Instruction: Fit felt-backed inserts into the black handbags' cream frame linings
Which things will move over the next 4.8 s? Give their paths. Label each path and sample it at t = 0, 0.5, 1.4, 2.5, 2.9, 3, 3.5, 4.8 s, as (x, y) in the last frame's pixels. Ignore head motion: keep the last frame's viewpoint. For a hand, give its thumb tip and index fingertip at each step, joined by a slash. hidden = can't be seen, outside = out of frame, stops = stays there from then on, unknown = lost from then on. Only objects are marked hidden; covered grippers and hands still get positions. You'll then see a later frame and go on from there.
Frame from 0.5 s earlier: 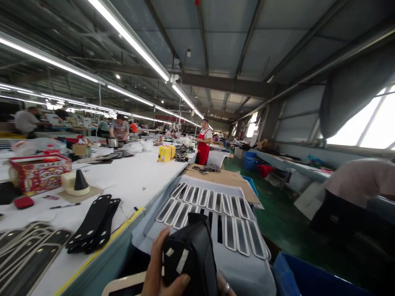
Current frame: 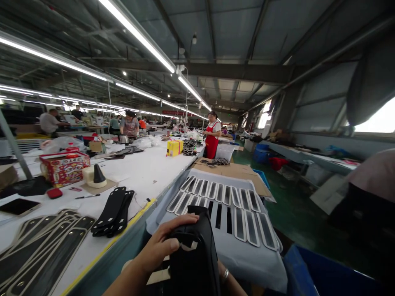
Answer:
black handbag with zipper: (193, 257) (203, 274) (224, 276) (225, 257) (219, 246) (219, 254) (216, 267) (214, 255)
left hand: (181, 241)/(194, 221) (205, 241)/(209, 236) (230, 242)/(229, 236) (230, 242)/(230, 237) (224, 237)/(225, 232) (224, 236)/(225, 232) (220, 235)/(220, 226) (222, 238)/(220, 225)

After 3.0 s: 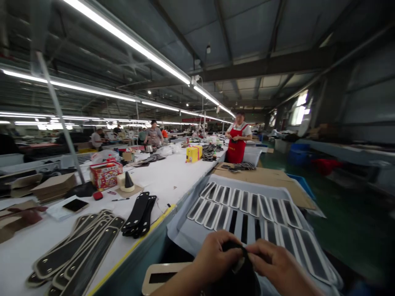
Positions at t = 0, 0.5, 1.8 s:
black handbag with zipper: (238, 273) (234, 288) (232, 273)
left hand: (242, 252)/(244, 248) (237, 250)/(238, 240) (242, 255)/(239, 239)

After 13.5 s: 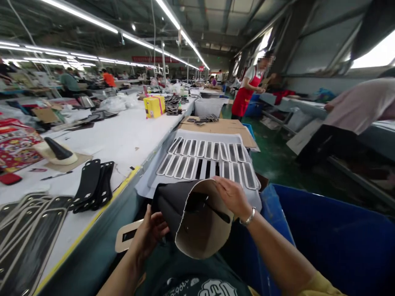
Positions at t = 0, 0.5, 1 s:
black bag shell with cream lining: (193, 215) (183, 233) (177, 217)
left hand: (154, 204)/(165, 210) (149, 197)/(155, 195) unknown
right hand: (216, 183)/(209, 178) (207, 196)/(196, 192) (198, 192)/(192, 189)

